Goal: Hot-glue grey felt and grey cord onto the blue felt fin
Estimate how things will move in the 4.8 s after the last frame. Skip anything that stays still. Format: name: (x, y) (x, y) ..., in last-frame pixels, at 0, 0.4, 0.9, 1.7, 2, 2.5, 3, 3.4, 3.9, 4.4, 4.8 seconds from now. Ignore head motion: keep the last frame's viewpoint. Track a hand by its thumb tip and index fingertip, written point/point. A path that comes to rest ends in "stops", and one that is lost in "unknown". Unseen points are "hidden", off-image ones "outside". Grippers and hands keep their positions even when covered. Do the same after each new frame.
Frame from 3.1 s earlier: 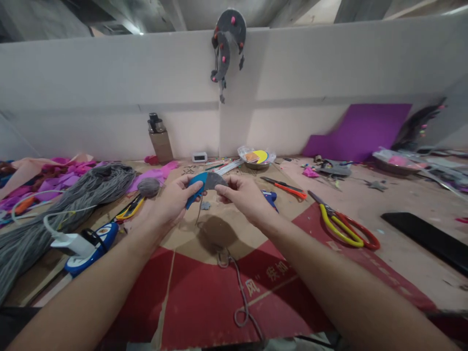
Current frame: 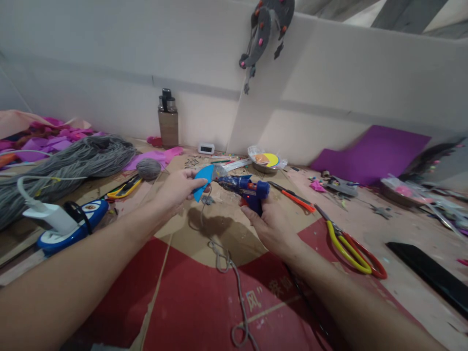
blue and grey felt crescent fin: (209, 175) (210, 174) (211, 175) (213, 178) (213, 179) (215, 180) (216, 181) (216, 181) (216, 180) (213, 173) (213, 174)
blue hot glue gun: (248, 188) (245, 190) (245, 190) (250, 188) (253, 187) (256, 186) (259, 185) (259, 186) (258, 185) (249, 191) (249, 191)
left hand: (209, 181)/(206, 182) (211, 181)/(207, 181) (210, 183)/(207, 183) (212, 186)/(209, 186) (214, 187)/(209, 186) (215, 189)/(212, 187) (216, 189)/(211, 188) (217, 189)/(211, 188) (215, 189)/(211, 187) (212, 182)/(209, 183) (212, 183)/(210, 184)
right hand: (244, 205)/(243, 198) (243, 205)/(241, 196) (244, 206)/(242, 197) (248, 203)/(247, 192) (248, 201)/(248, 188) (251, 199)/(251, 190) (251, 199)/(252, 190) (252, 199)/(252, 192) (250, 199)/(251, 188) (246, 205)/(246, 201) (245, 207)/(244, 197)

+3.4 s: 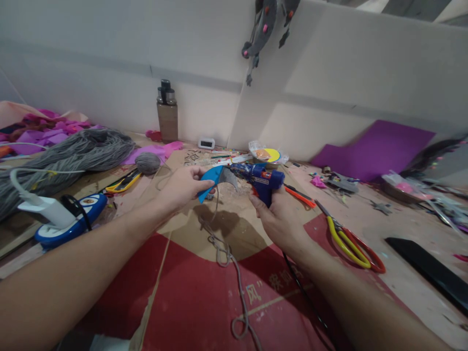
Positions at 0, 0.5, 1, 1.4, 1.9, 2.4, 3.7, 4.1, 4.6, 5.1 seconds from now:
blue and grey felt crescent fin: (216, 175) (216, 175) (213, 168) (214, 168) (211, 165) (210, 160) (216, 171) (220, 177) stops
blue hot glue gun: (262, 179) (260, 179) (250, 185) (251, 185) (255, 182) hidden (280, 197) stops
grey cord: (230, 255) (230, 255) (230, 255) (230, 255) (230, 255) (230, 255) (251, 247) stops
left hand: (217, 184)/(212, 183) (216, 183)/(211, 182) (212, 176)/(209, 177) (212, 177)/(210, 178) (209, 173)/(207, 173) (208, 168)/(204, 168) (217, 178)/(211, 177) (222, 185)/(220, 178) (223, 190)/(223, 182) (219, 192)/(221, 183)
right hand: (253, 194)/(253, 186) (251, 194)/(252, 183) (247, 200)/(247, 196) (246, 201)/(245, 192) (249, 197)/(252, 193) unknown

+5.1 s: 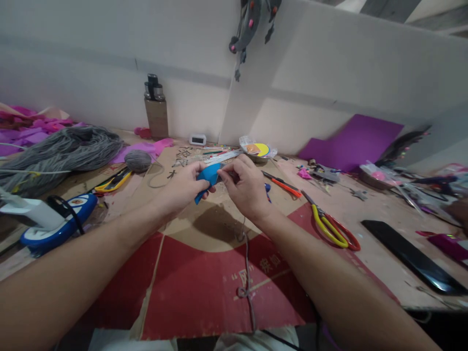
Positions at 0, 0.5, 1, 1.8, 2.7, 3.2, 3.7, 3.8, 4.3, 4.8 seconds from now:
blue and grey felt crescent fin: (213, 175) (213, 175) (213, 175) (215, 177) (219, 180) (218, 178) (222, 178) (221, 177) (219, 175) (213, 173)
left hand: (211, 187)/(213, 178) (210, 187)/(212, 181) (208, 187)/(211, 181) (207, 188)/(208, 187) (211, 190)/(208, 189) (211, 188)/(210, 186) (215, 186)/(216, 184) (219, 184)/(217, 182) (220, 178)/(217, 179) (219, 173)/(217, 177)

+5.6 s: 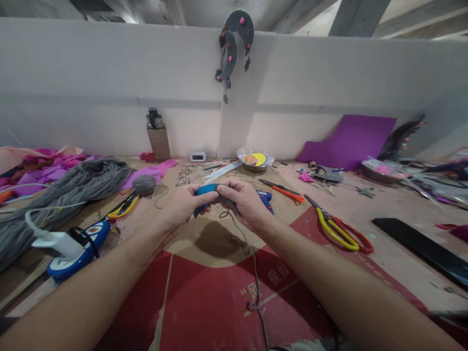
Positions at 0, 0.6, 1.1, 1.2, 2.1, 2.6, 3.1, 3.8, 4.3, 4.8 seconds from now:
blue and grey felt crescent fin: (213, 191) (211, 190) (211, 189) (210, 188) (217, 183) (207, 182) (204, 179) (196, 180) stops
blue hot glue gun: (265, 198) (265, 198) (265, 198) (265, 198) (265, 198) (265, 198) (265, 198) (265, 198) (266, 185) (268, 169)
left hand: (220, 193)/(215, 197) (219, 193)/(214, 194) (218, 195)/(214, 196) (218, 194)/(213, 195) (197, 169)/(202, 187) (209, 184)/(207, 192) (212, 186)/(209, 189) (199, 183)/(196, 186) (196, 181)/(192, 188) (197, 181)/(192, 187)
right hand: (217, 186)/(221, 192) (216, 185)/(219, 190) (217, 185)/(220, 191) (217, 183)/(221, 191) (223, 189)/(217, 189) (212, 209)/(210, 197) (217, 196)/(213, 196) (214, 194)/(212, 194) unknown

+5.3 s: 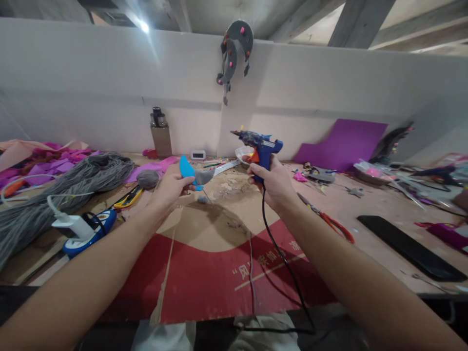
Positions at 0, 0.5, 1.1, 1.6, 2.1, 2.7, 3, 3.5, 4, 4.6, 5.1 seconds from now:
blue and grey felt crescent fin: (193, 177) (195, 178) (194, 177) (194, 177) (194, 177) (194, 176) (195, 176) (198, 179) (199, 180) (204, 184) (204, 184)
blue hot glue gun: (261, 148) (246, 169) (232, 180) (228, 184) (227, 186) (228, 185) (228, 185) (230, 184) (231, 184) (234, 182) (236, 180)
left hand: (197, 178)/(193, 181) (195, 180)/(193, 182) (196, 180)/(195, 184) (198, 182)/(197, 187) (199, 181)/(198, 187) (198, 181)/(198, 188) (198, 182)/(198, 187) (202, 183)/(201, 189) (203, 183)/(203, 189) (205, 186)/(206, 190) (206, 186)/(206, 190)
right hand: (250, 167)/(256, 159) (239, 183)/(238, 176) (231, 195)/(228, 186) (229, 198)/(226, 185) (229, 199)/(226, 187) (229, 199)/(227, 188) (229, 199)/(226, 187) (230, 197)/(228, 184) (230, 196)/(229, 181) (233, 195)/(230, 178) (234, 193)/(233, 179)

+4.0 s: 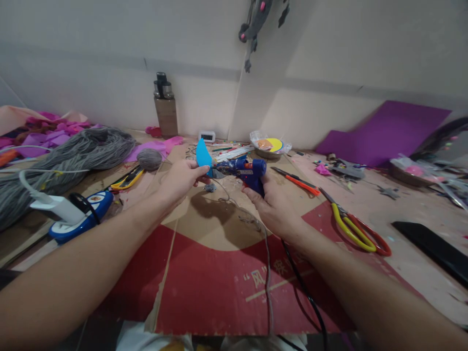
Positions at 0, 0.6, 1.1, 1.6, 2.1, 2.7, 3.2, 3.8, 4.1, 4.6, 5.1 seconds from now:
blue and grey felt crescent fin: (207, 164) (212, 169) (212, 169) (211, 168) (213, 166) (219, 175) (229, 180) (233, 182) (235, 182) stops
blue hot glue gun: (249, 171) (252, 169) (255, 166) (270, 173) (283, 180) (283, 180) (283, 180) (283, 180) (283, 180) hidden hidden
grey cord: (262, 228) (262, 228) (262, 228) (262, 228) (265, 236) (267, 239) (265, 232) stops
left hand: (212, 168)/(211, 174) (213, 171)/(214, 176) (215, 171)/(214, 177) (212, 169)/(211, 175) (214, 168)/(211, 172) (221, 177)/(221, 184) (229, 185)/(225, 193) (235, 189)/(229, 198) (234, 190)/(229, 199) (234, 189)/(233, 197) (238, 190)/(234, 192)

